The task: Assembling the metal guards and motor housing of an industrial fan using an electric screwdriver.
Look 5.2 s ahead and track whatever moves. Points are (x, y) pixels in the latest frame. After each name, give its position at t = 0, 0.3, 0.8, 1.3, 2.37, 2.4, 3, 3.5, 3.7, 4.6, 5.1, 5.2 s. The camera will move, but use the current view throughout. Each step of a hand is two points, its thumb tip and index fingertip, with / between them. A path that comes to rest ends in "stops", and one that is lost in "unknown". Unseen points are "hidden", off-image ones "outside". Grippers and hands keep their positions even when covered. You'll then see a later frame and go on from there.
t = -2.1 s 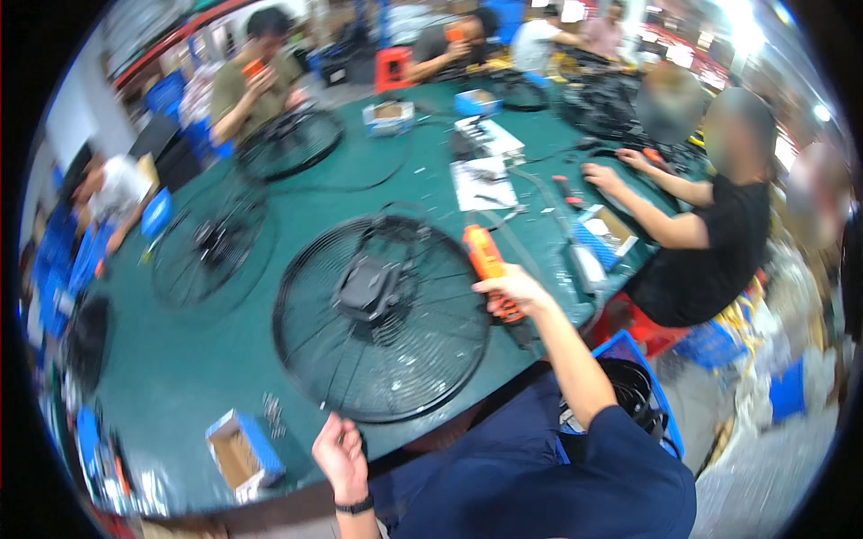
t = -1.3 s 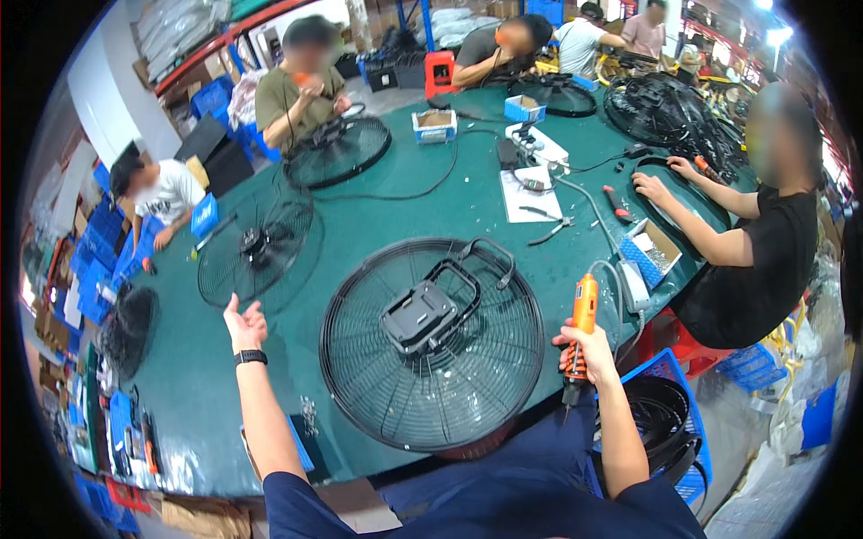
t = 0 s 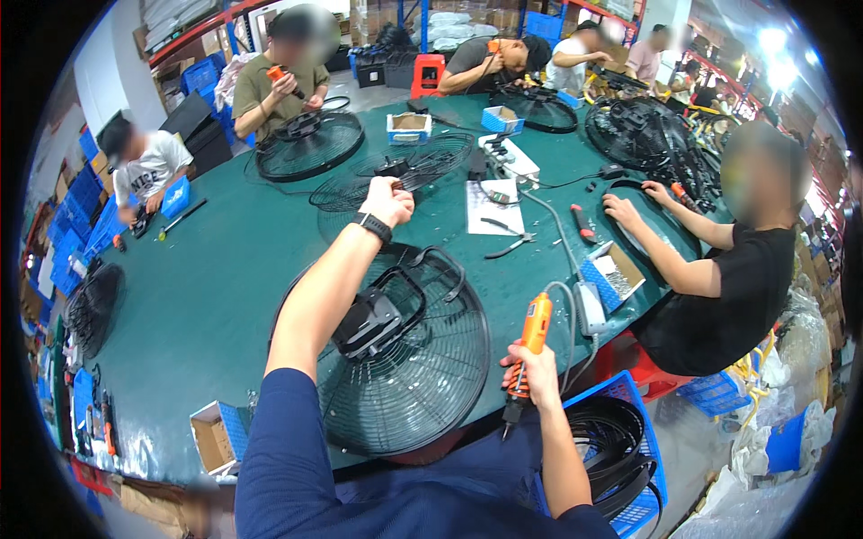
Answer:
orange electric screwdriver: (529, 353) (526, 357) (534, 354) (514, 331) (509, 331) (507, 328) (514, 322) (519, 334) (548, 363) (558, 484) (529, 490) (524, 489)
black wire fan guard with motor: (394, 172) (431, 173) (648, 212) stops
left hand: (398, 180)/(392, 187) (460, 186)/(462, 195) (406, 200)/(423, 196) (307, 447)/(296, 430) (399, 467)/(409, 476) (397, 464)/(405, 477) (392, 463)/(401, 456) (396, 464)/(403, 459) (407, 459)/(412, 456) (403, 480)/(411, 474) (391, 472)/(402, 470) (391, 469)/(404, 470)
right hand: (514, 348)/(518, 346) (511, 353)/(515, 351) (521, 343)/(521, 342) (498, 326)/(499, 306) (494, 323)/(492, 300) (490, 321)/(488, 299) (503, 322)/(487, 297) (504, 340)/(493, 310) (529, 367)/(526, 321) (494, 506)/(524, 459) (468, 519)/(490, 478) (464, 515)/(486, 474)

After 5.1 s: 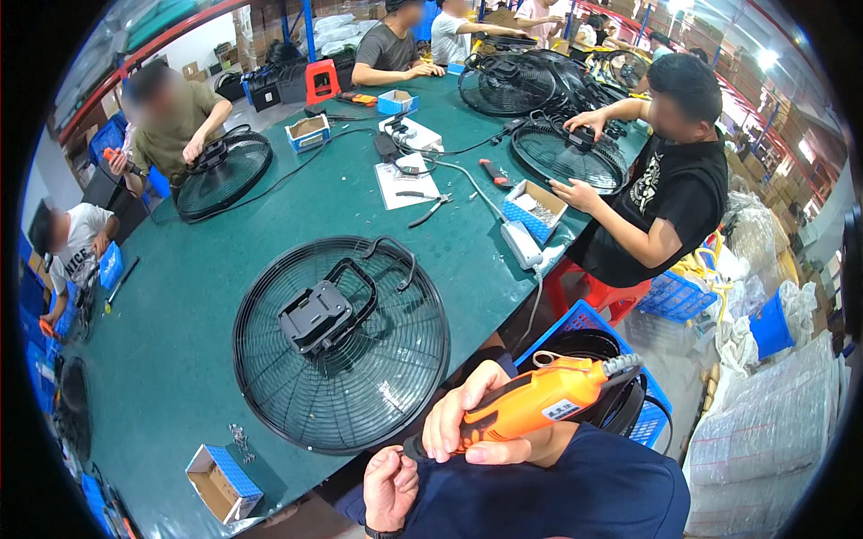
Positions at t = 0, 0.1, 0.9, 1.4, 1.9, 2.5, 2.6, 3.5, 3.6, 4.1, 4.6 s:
orange electric screwdriver: (519, 406) (515, 406) (494, 447) (483, 455) (457, 457) (437, 436) (432, 419) (444, 288) (434, 287) stops
small silver screws: hidden hidden hidden (420, 434) (399, 454) (397, 451) (394, 455) (386, 463) (386, 464) (389, 468) (376, 461)
left hand: (388, 454)/(397, 449) (387, 452)/(399, 448) (402, 446)/(419, 440) (418, 436)/(435, 433) (413, 436)/(421, 438) (413, 428)/(420, 442) (409, 431)/(417, 443) (383, 453)/(392, 444) (378, 452)/(391, 444) (381, 461)/(392, 447) (369, 452)/(384, 441)
right hand: (474, 458)/(476, 404) (469, 455)/(470, 402) (469, 475)/(470, 424) (467, 476)/(476, 429) (441, 475)/(444, 429) (409, 455)/(400, 421) (407, 439)/(394, 407) (435, 272)/(424, 266) (428, 268)/(417, 265) (424, 253)/(425, 258) (428, 250)/(425, 256)

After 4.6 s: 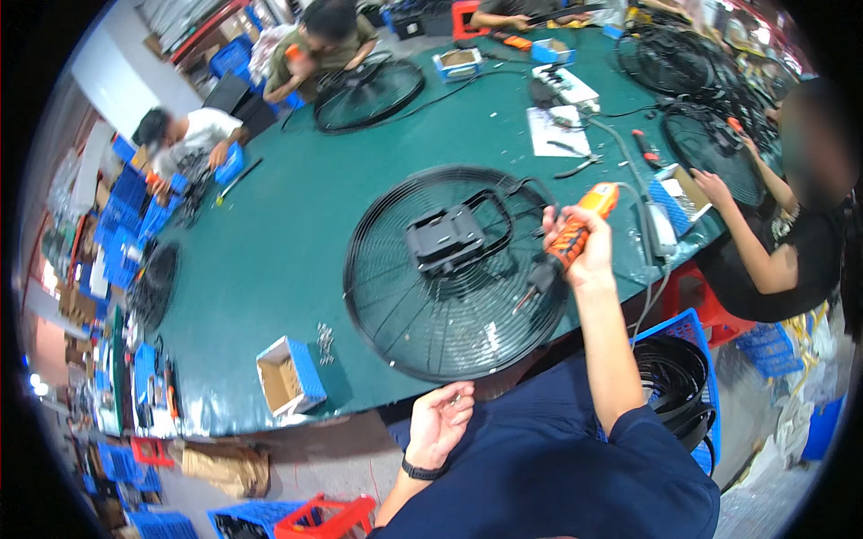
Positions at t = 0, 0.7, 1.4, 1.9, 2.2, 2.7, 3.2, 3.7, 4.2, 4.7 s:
orange electric screwdriver: (570, 240) (560, 311) (635, 376) (591, 389) (581, 380) (521, 423) (492, 423) (478, 394) (507, 324) (581, 277)
small silver screws: (453, 400) hidden hidden (487, 401) (491, 385) (486, 390) (486, 391) (473, 391) (467, 393) (455, 392)
left hand: (451, 389)/(469, 383) (352, 334)/(359, 327) (480, 385)/(492, 380) (482, 376)/(500, 386) (482, 379)/(498, 383) (483, 370)/(498, 374) (483, 369)/(500, 374) (469, 372)/(485, 372) (462, 380)/(478, 371) (442, 383)/(453, 369)
right hand: (575, 208)/(570, 213) (547, 306)/(545, 297) (630, 392)/(654, 330) (570, 414)/(601, 351) (562, 406)/(585, 340) (495, 441)/(517, 393) (471, 432)/(479, 390) (458, 402)/(457, 362) (479, 352)/(490, 302) (564, 274)/(571, 265)

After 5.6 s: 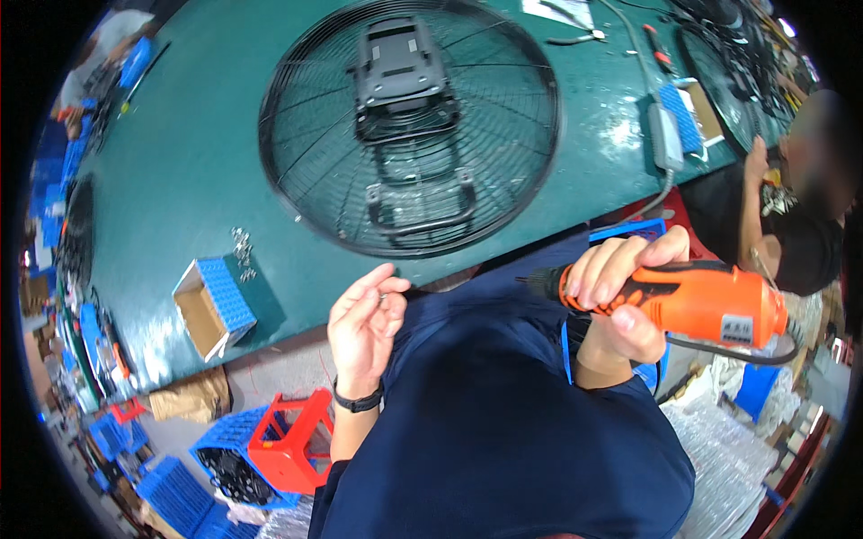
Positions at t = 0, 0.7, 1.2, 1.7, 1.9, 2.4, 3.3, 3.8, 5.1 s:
orange electric screwdriver: (667, 296) (695, 332) (678, 340) (612, 365) (597, 370) (578, 365) (542, 395) (529, 379) (577, 320)
black fan cage with motor housing and handle: (409, 128) (418, 120) (417, 151) stops
small silver screws: (382, 298) hidden hidden hidden hidden (448, 305) (461, 277) (459, 308) hidden
left hand: (369, 288)/(386, 266) (367, 242)/(387, 224) (430, 304)/(442, 295) (436, 301)/(446, 287) (435, 299)/(444, 292) (437, 298)/(455, 305) (456, 277)/(470, 296) (453, 277)/(472, 294) (437, 278)/(462, 277)
right hand: (623, 315)/(657, 247) (631, 339)/(681, 289) (615, 354)/(675, 297) (571, 390)/(632, 328) (555, 396)/(613, 335) (544, 392)/(594, 327) (499, 394)/(539, 361) (490, 372)/(519, 330) (525, 340)/(557, 271)

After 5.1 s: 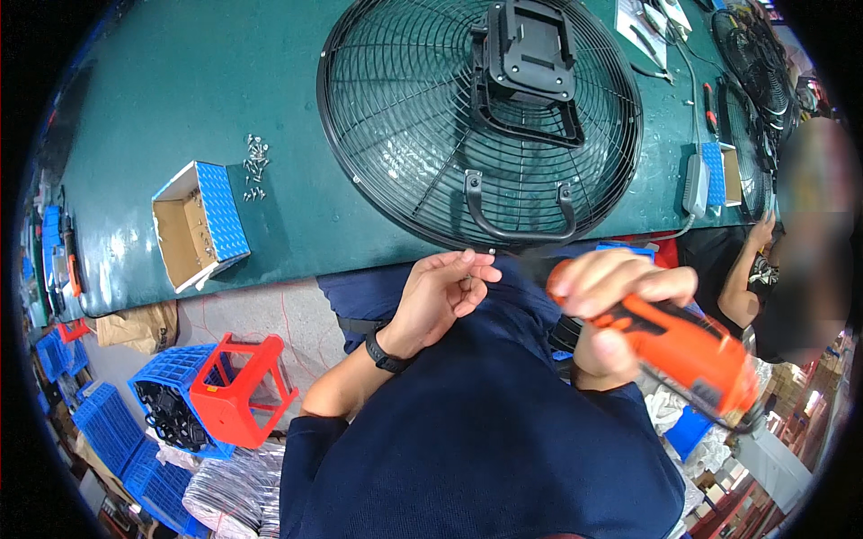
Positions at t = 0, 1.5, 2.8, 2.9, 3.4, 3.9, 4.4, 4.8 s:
orange electric screwdriver: (654, 337) (697, 196) (709, 215) (710, 223) (719, 299) (682, 369) (680, 367) (674, 368)
black fan cage with motor housing and handle: (480, 117) (480, 94) (488, 118) (493, 110) stops
small silver screws: hidden hidden hidden hidden (444, 272) (492, 274) (498, 285) (496, 282)
left hand: (467, 252)/(491, 259) (320, 141)/(337, 137) (420, 263)/(437, 255) (431, 267)/(446, 255) (469, 275)/(472, 262) (482, 267)/(494, 275) (490, 272)/(502, 287) (492, 274)/(506, 277)
right hand: (591, 345)/(652, 288) (680, 183)/(694, 177) (692, 192)/(707, 185) (692, 197)/(708, 191) (705, 272)/(738, 256) (638, 387)/(713, 335) (644, 385)/(705, 325) (621, 381)/(690, 324)

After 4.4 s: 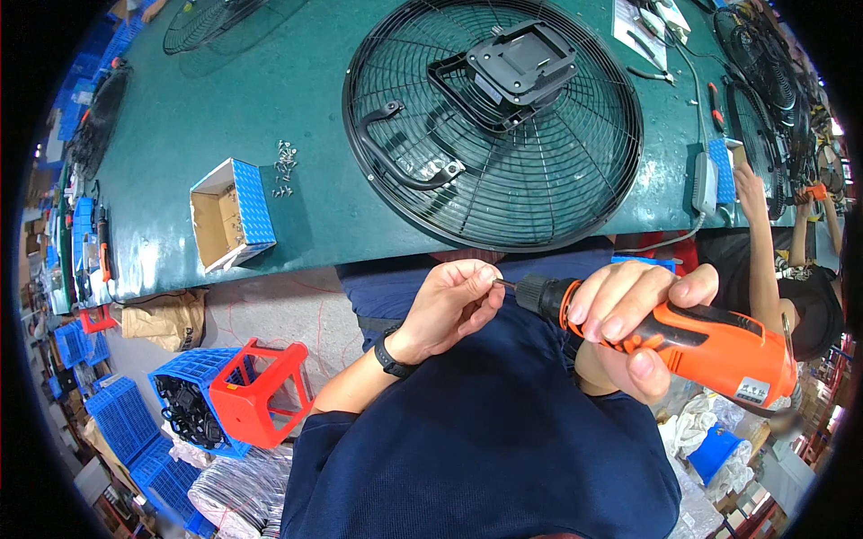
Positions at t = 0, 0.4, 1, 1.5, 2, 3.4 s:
orange electric screwdriver: (667, 337) (662, 340) (628, 362) (619, 373) (648, 354) (715, 317)
black wire fan guard with motor: (220, 16) (220, 16) (220, 16) (220, 16) (220, 16) outside
left hand: (488, 268)/(501, 283) (490, 270)/(504, 273) (494, 261)/(504, 271) (484, 267)/(497, 274) (451, 267)/(463, 268) outside
right hand: (631, 360)/(688, 289) (607, 358)/(673, 290) (573, 371)/(649, 321) (548, 371)/(617, 330) (603, 359)/(670, 305) (705, 295)/(726, 294)

